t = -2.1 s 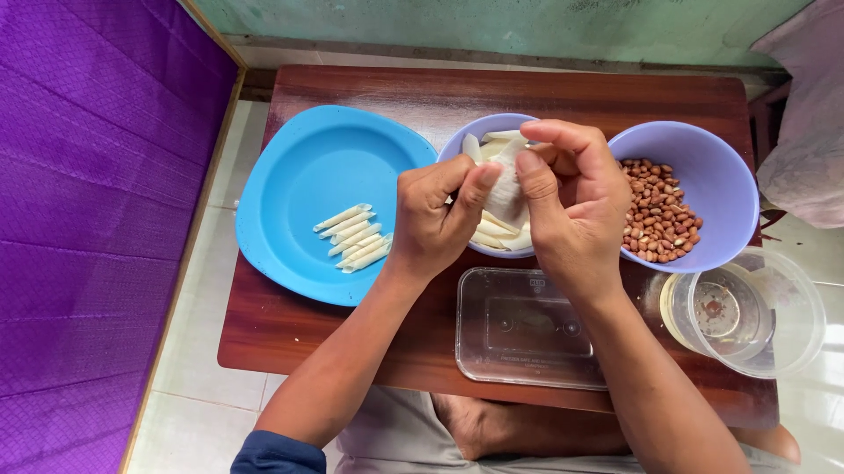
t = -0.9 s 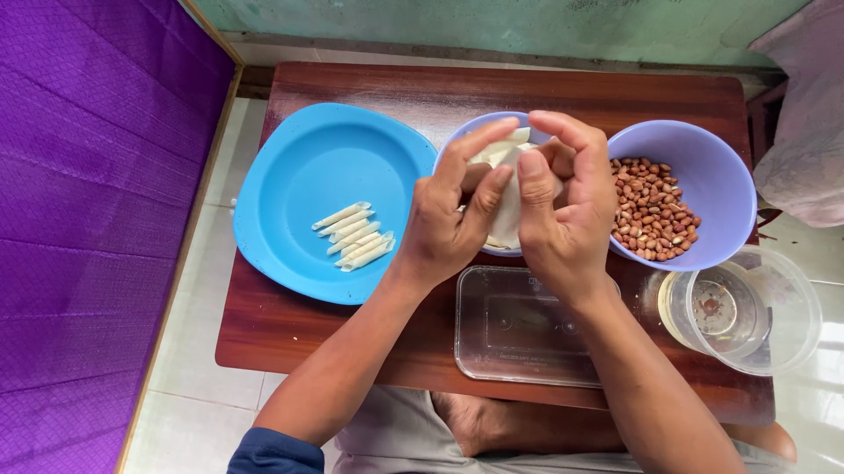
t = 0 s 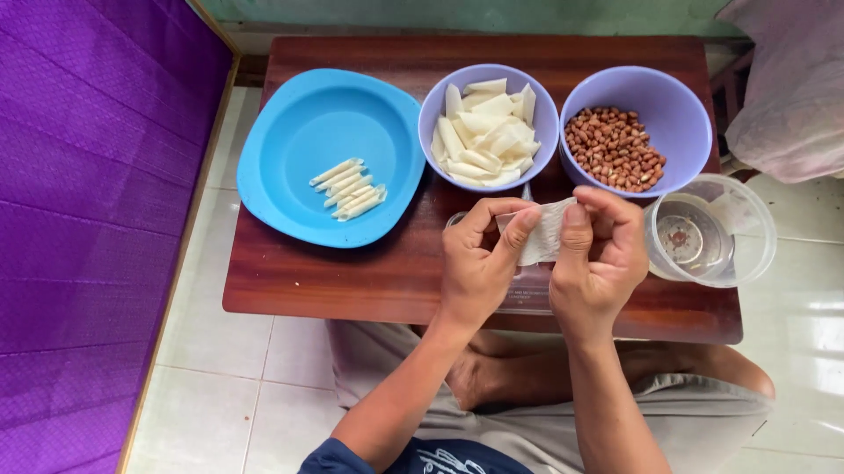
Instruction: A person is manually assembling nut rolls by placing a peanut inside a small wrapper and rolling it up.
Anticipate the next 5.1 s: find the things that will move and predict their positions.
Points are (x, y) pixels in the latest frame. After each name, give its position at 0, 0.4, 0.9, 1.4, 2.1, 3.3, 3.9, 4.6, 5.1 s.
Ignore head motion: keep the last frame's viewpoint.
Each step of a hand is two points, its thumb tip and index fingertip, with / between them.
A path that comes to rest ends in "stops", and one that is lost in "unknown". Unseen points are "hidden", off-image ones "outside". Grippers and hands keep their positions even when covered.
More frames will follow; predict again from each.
small white pastry wrapper: (542, 232) (540, 259) (528, 259) (512, 249) (502, 268) (521, 241) stops
left hand: (536, 213)/(537, 209) (504, 227)/(522, 210) (520, 224)/(531, 211) (498, 252)/(491, 231) (493, 256)/(497, 238) (553, 155)/(567, 133) (559, 162)/(562, 144) stops
right hand: (578, 201)/(582, 191) (574, 237)/(575, 225) (552, 239)/(558, 230) (536, 249)/(540, 235) (559, 254)/(555, 245) (646, 144)/(637, 118) (603, 130)/(592, 116) (606, 86)/(620, 121) (619, 136)/(606, 104)

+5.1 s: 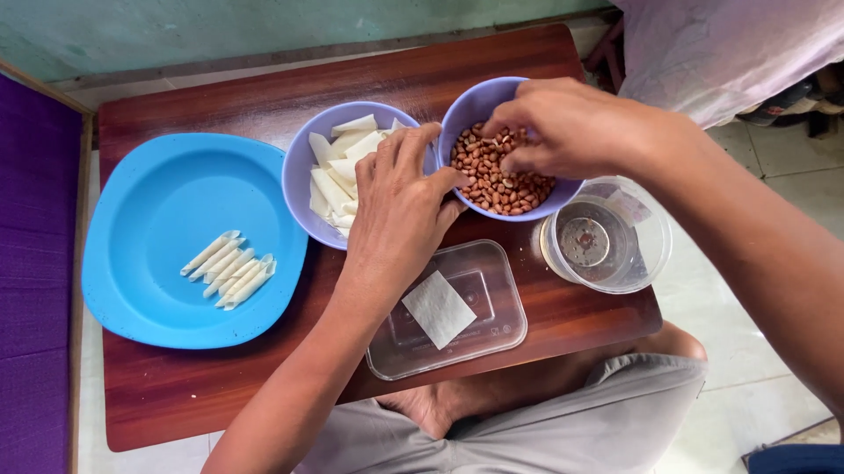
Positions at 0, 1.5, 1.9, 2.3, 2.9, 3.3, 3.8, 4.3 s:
left hand: (457, 206)/(460, 184) (457, 207)/(458, 187) (457, 205)/(458, 186) (457, 206)/(458, 186) (458, 207)/(459, 186) (455, 207)/(460, 182) (471, 220)/(466, 159) (467, 216)/(465, 166)
right hand: (516, 165)/(495, 132) (536, 132)/(515, 131) (545, 137)/(526, 129) (540, 144)/(528, 142) (515, 163)/(504, 155) (515, 160)/(523, 158) (495, 190)/(487, 149) (514, 154)/(504, 134)

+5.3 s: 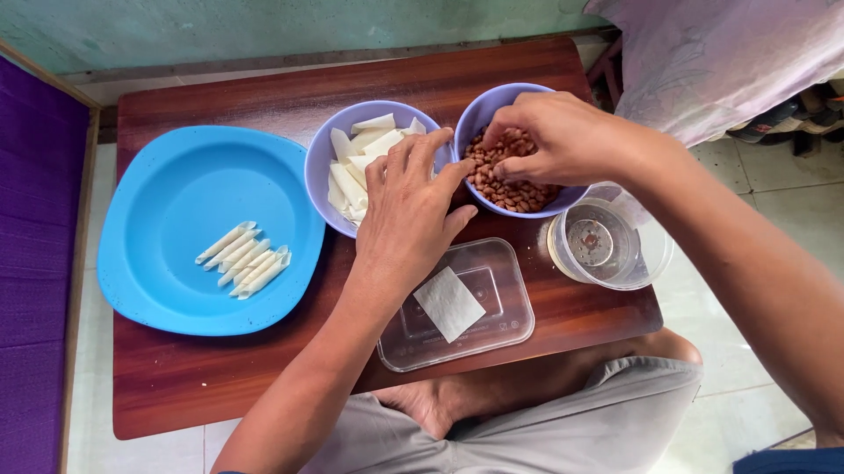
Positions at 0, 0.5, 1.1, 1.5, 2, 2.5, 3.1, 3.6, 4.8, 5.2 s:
right hand: (511, 170)/(502, 146) (508, 166)/(501, 151) (501, 172)/(500, 151) (516, 155)/(511, 133) (515, 155)/(506, 141) (510, 206)/(487, 144) (522, 141)/(517, 133) (511, 161)/(498, 131) (523, 176)/(514, 164) (527, 169)/(522, 166)

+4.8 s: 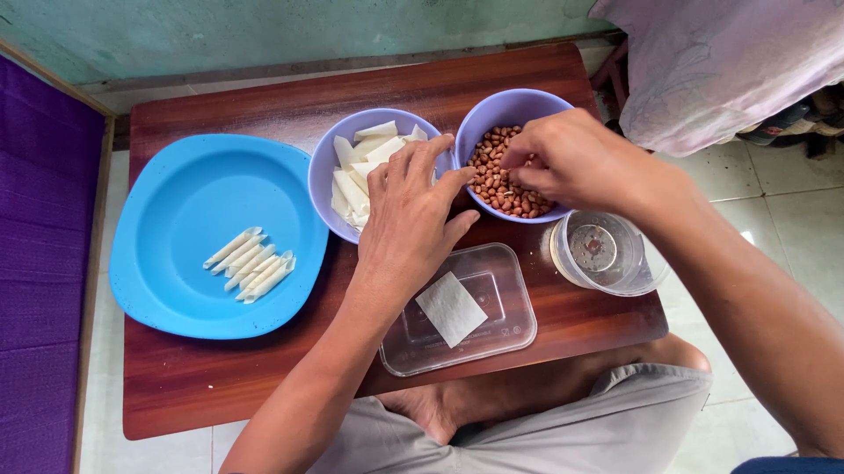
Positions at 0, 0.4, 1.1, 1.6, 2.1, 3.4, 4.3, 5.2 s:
single peanut: hidden hidden hidden hidden (470, 311) (455, 321) (462, 325) hidden
left hand: (467, 218)/(469, 175) (473, 219)/(470, 175) (481, 225)/(477, 186) (494, 266)/(501, 235) (459, 355)/(452, 323) (444, 338)/(444, 327) stops
right hand: (527, 178)/(517, 166) (531, 170)/(526, 167) (543, 170)/(531, 171) (522, 279)/(505, 256) (474, 313)/(464, 308) (463, 343)/(458, 317) (471, 332)/(464, 320) (463, 339)/(454, 326)

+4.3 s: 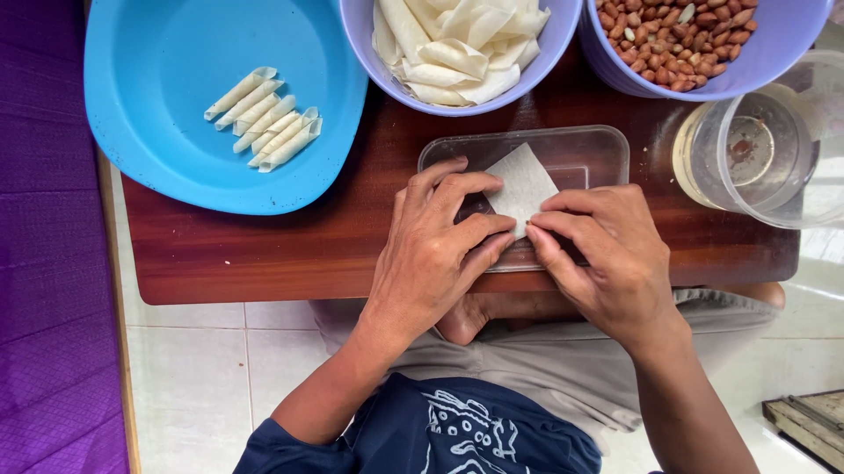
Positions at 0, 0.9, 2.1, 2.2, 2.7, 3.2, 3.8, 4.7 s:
right hand: (536, 232)/(533, 219) (526, 240)/(518, 225) (536, 248)/(523, 225) (531, 248)/(526, 228) (535, 247)/(527, 228) (530, 246)/(524, 233) (531, 229)/(522, 220) (527, 232)/(522, 219)

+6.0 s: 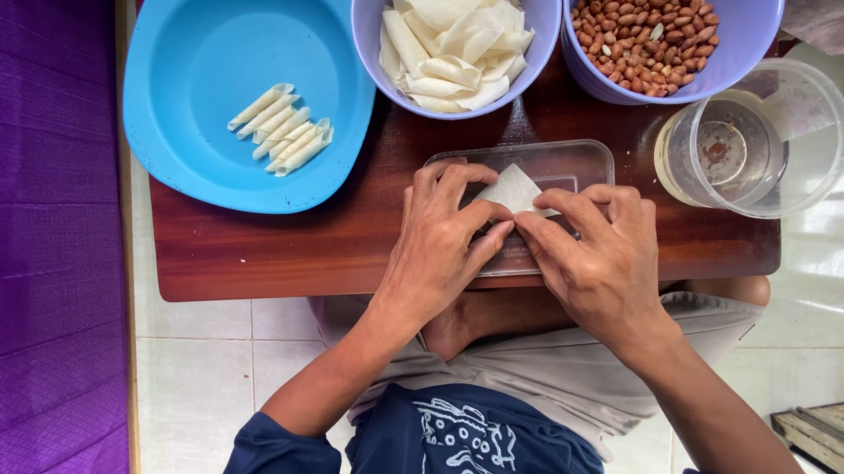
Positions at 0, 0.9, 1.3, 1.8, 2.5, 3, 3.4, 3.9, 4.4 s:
left hand: (506, 232)/(504, 223) (507, 220)/(504, 208) (505, 216)/(507, 195) (521, 224)/(511, 174) (538, 206)/(527, 195) (533, 212)/(522, 190) (524, 210)/(524, 190) (512, 206)/(512, 178) (505, 212)/(499, 172)
right hand: (529, 224)/(520, 211) (529, 217)/(522, 204) (526, 207)/(522, 189) (538, 191)/(535, 189) (543, 190)/(520, 193) (528, 209)/(505, 210) (519, 212)/(501, 187) (518, 202)/(508, 186) (518, 206)/(508, 189)

